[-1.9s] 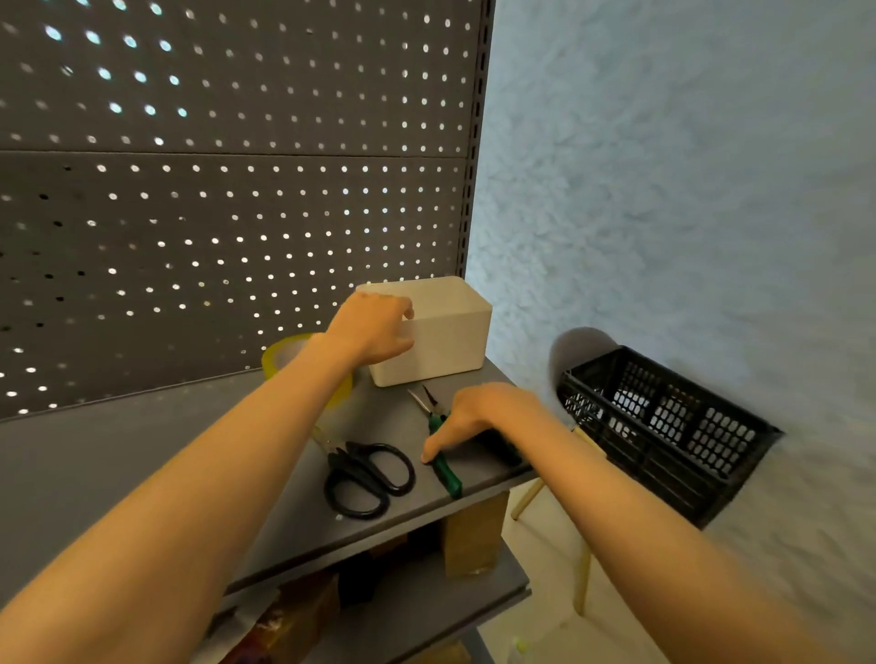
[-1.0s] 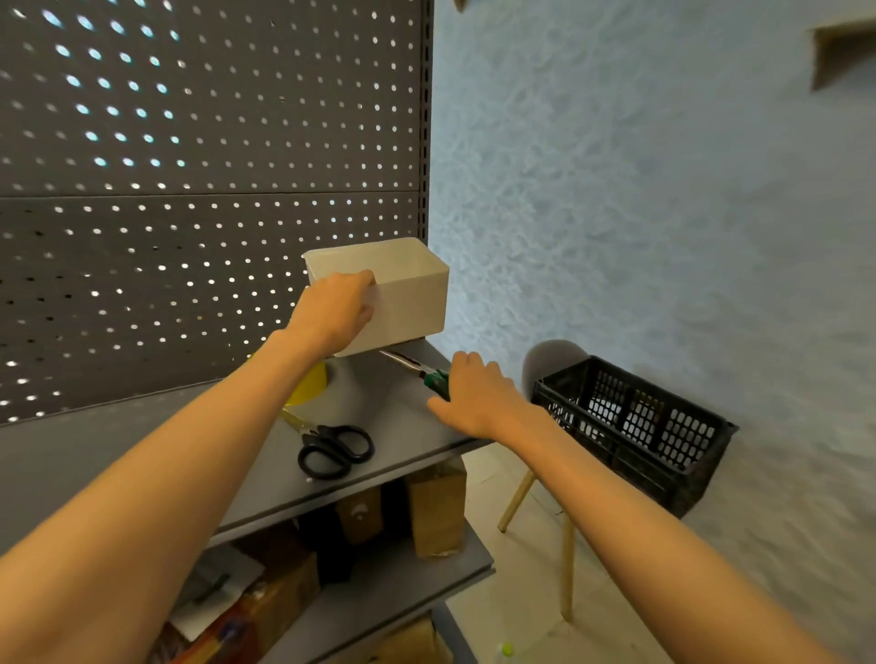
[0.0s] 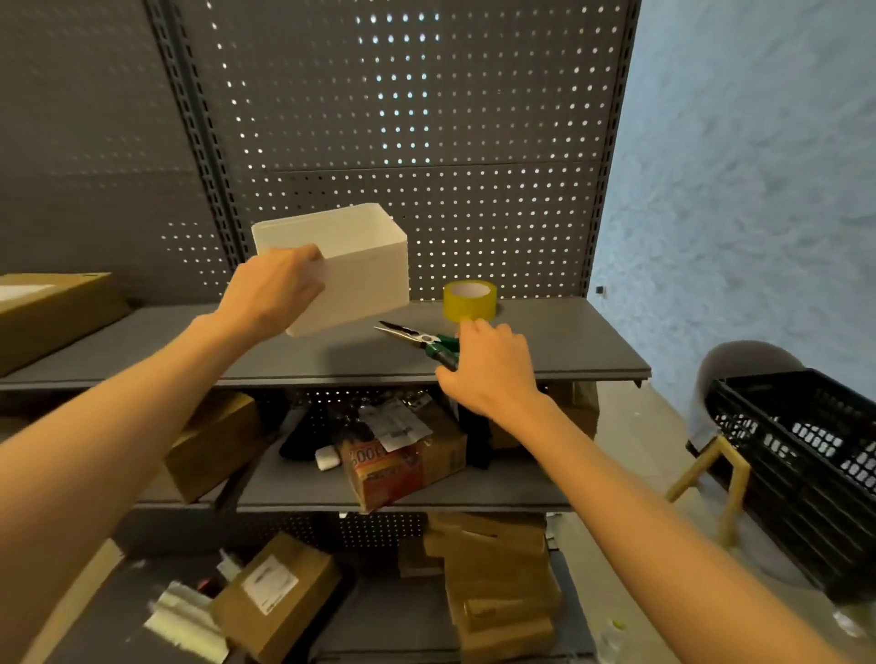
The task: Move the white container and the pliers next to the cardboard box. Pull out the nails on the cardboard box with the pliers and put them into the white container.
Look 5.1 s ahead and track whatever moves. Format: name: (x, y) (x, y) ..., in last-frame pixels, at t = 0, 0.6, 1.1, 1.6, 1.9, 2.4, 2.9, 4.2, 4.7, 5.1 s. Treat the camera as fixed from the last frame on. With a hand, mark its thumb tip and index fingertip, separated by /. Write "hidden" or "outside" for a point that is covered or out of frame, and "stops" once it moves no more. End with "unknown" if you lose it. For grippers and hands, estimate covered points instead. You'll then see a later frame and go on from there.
white plastic container: (342, 267) (35, 257) outside outside outside outside outside outside stops
green-handled pliers: (431, 344) (181, 322) (8, 336) outside outside outside outside outside outside outside
left hand: (314, 273)/(313, 257) (24, 267)/(27, 261) outside outside outside outside outside outside outside outside
right hand: (436, 359)/(461, 338) (186, 342)/(217, 308) (4, 353)/(43, 316) outside outside outside outside outside/(17, 273) outside outside

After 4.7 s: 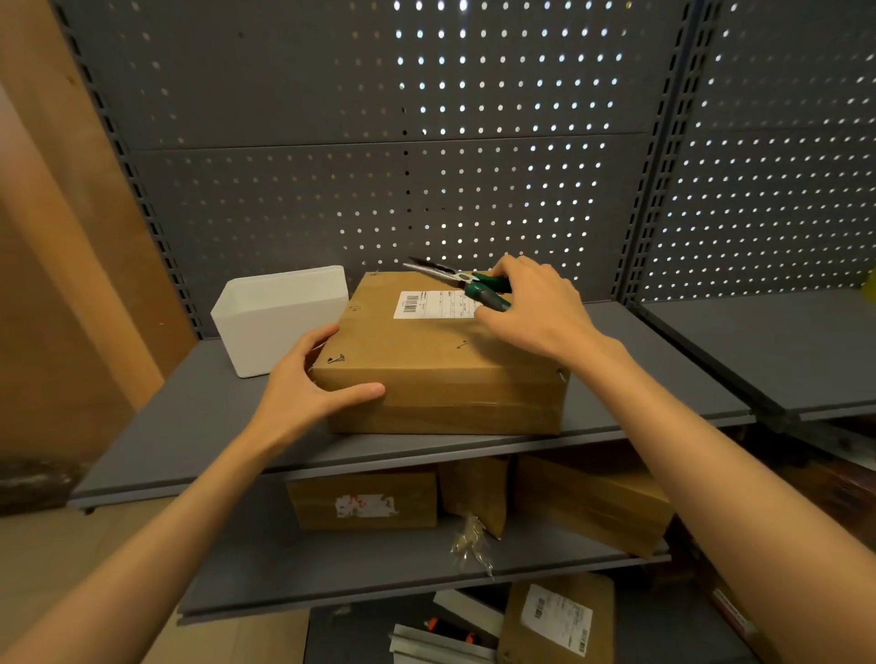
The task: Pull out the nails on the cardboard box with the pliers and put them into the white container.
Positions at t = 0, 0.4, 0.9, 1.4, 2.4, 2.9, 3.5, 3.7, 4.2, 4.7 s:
green-handled pliers: (467, 282) (435, 332) (426, 344) (422, 344) (424, 340) (428, 338) (432, 337) (433, 336) (471, 302) (464, 295)
metal nail: (335, 359) (335, 359) (335, 359) (359, 350) (363, 348) (362, 349) (362, 347) (361, 348) (387, 316) (381, 292)
left hand: (382, 389)/(345, 317) (398, 382)/(355, 318) stops
right hand: (474, 304)/(487, 283) (435, 349)/(447, 324) (418, 359)/(433, 320) (414, 362)/(426, 326) (419, 354)/(428, 328) (421, 354)/(431, 327) (425, 353)/(434, 330) (429, 352)/(437, 328) (462, 324)/(469, 306) (454, 309)/(464, 299)

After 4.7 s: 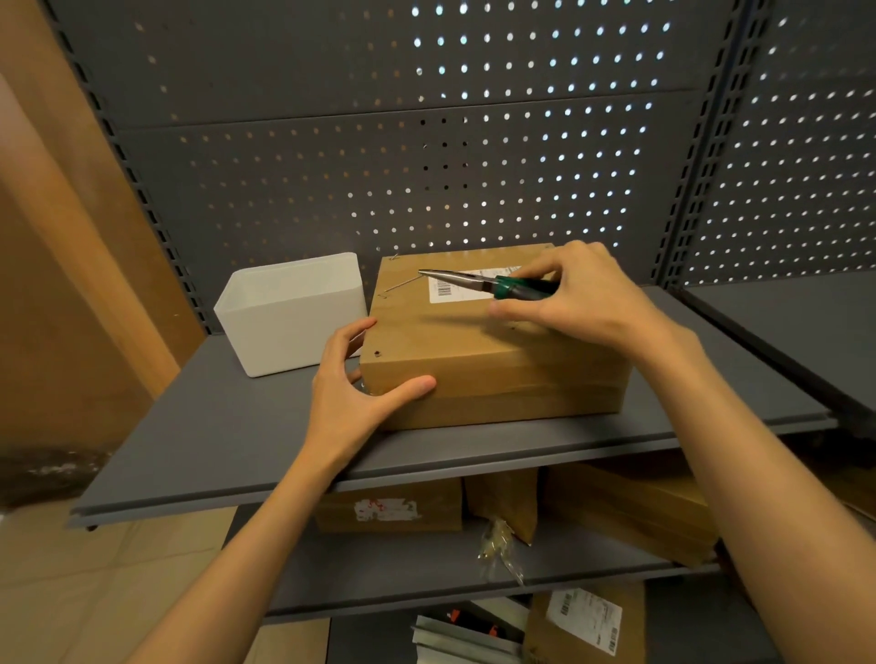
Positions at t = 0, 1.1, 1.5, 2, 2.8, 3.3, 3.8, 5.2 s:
green-handled pliers: (494, 285) (432, 256) (454, 260) (483, 262) (454, 252) (452, 258) (446, 258) (445, 261)
left hand: (426, 381)/(377, 313) (423, 379)/(375, 310) (426, 379)/(378, 310) (442, 373)/(394, 313) (431, 297)/(395, 265) (435, 293)/(398, 276) (413, 267)/(425, 280) (406, 272)/(415, 284)
right hand: (484, 301)/(494, 289) (428, 305)/(451, 291) (471, 311)/(462, 288) (491, 282)/(502, 266) (464, 265)/(469, 248) (461, 269)/(461, 247) (453, 265)/(459, 258) (451, 269)/(445, 254)

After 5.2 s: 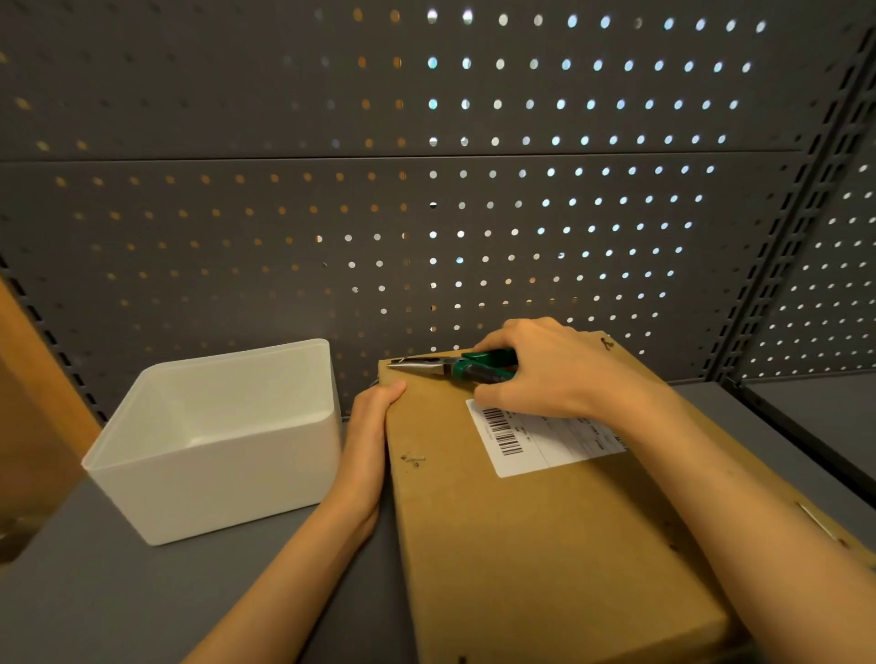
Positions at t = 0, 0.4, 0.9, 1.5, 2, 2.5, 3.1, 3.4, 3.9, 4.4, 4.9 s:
green-handled pliers: (457, 366) (456, 366) (496, 341) (440, 334) (376, 353) (561, 320) (696, 359) (693, 368) (672, 362) stops
metal nail: (393, 363) (392, 361) (423, 336) (347, 332) hidden hidden hidden hidden hidden hidden hidden
left hand: (400, 377)/(409, 381) (402, 377)/(408, 382) (398, 378)/(412, 387) (399, 374)/(411, 381) (399, 373)/(409, 380) (406, 378)/(410, 372) (528, 363)/(517, 318) (586, 360)/(547, 331) (576, 350)/(532, 336) stops
right hand: (467, 383)/(455, 352) (469, 382)/(455, 357) (513, 368)/(511, 357) (456, 361)/(452, 363) (380, 373)/(376, 330) (558, 339)/(571, 295) (700, 383)/(713, 335) (699, 390)/(708, 333) (672, 384)/(679, 323) (676, 378)/(673, 313) (695, 403)/(699, 343)

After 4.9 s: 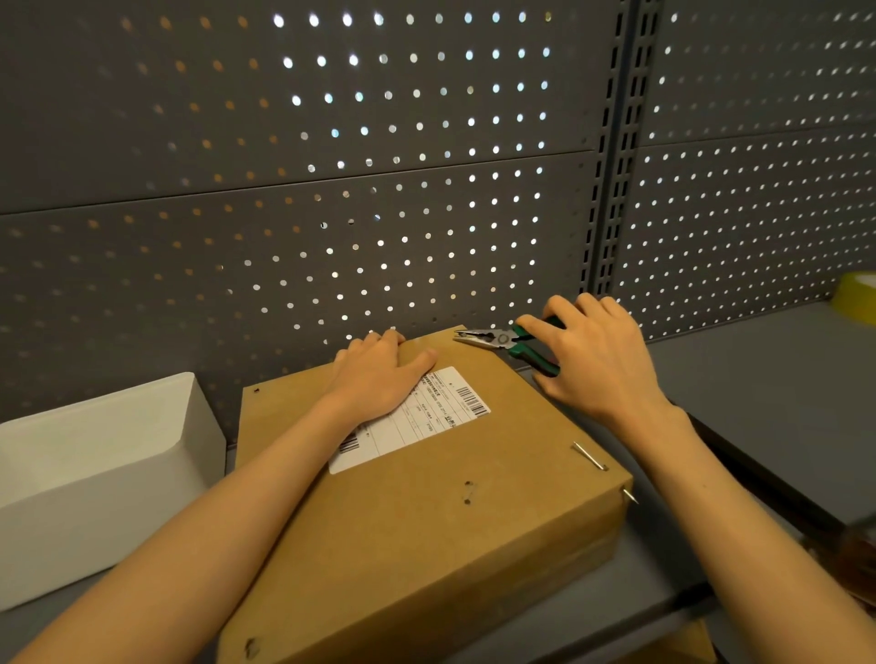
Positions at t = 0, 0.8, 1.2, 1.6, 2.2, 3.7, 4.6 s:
green-handled pliers: (512, 341) (517, 352) (522, 332) (442, 306) (185, 345) (655, 421) (675, 487)
metal nail: (457, 333) (458, 337) (453, 316) (360, 287) hidden hidden hidden
left hand: (433, 346)/(406, 342) (435, 345)/(406, 341) (434, 344)/(407, 342) (339, 371)/(325, 347) (131, 446)/(141, 434) (591, 498)/(562, 444) (576, 528)/(546, 494)
right hand: (539, 377)/(536, 324) (533, 382)/(539, 330) (537, 364)/(532, 313) (444, 337)/(439, 285) (203, 369)/(188, 317) (668, 472)/(650, 385) (696, 521)/(696, 456)

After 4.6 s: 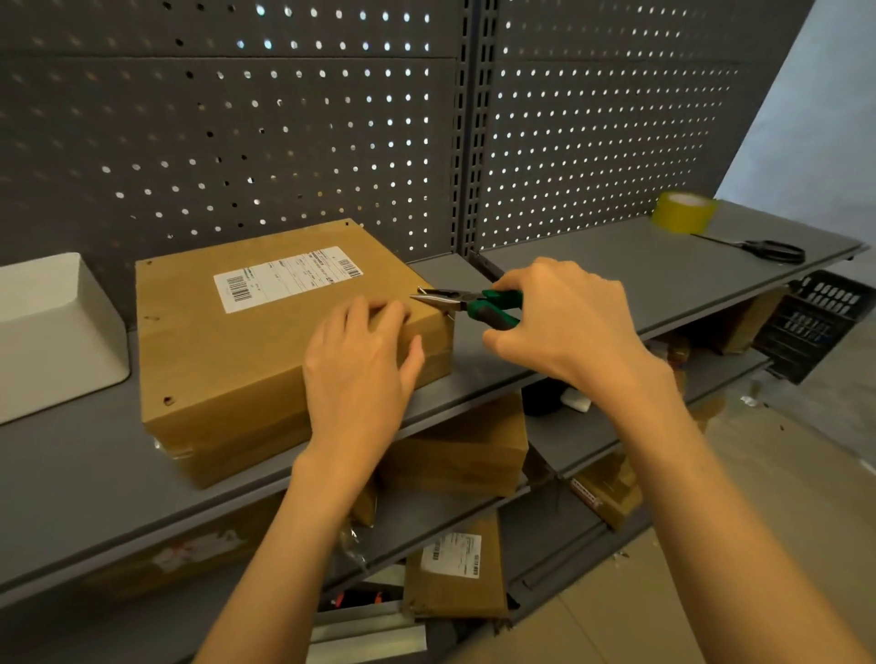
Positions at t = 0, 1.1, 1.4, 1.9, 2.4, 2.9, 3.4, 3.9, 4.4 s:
green-handled pliers: (475, 304) (422, 253) (372, 240) (89, 239) (29, 260) (136, 249) (222, 300) (216, 305) (224, 308)
long metal nail: (426, 297) (379, 249) (322, 238) (27, 255) outside hidden hidden hidden hidden
left hand: (412, 337)/(394, 318) (411, 341)/(396, 315) (329, 318)/(318, 300) outside outside (128, 328)/(109, 305) (146, 337)/(136, 295) (142, 342)/(137, 301) (138, 343)/(139, 301)
right hand: (482, 319)/(492, 286) (420, 275)/(429, 243) (371, 268)/(377, 231) (105, 269)/(109, 234) (44, 279)/(60, 249) (134, 268)/(142, 231) (230, 322)/(216, 269) (227, 317)/(220, 275) (234, 321)/(224, 273)

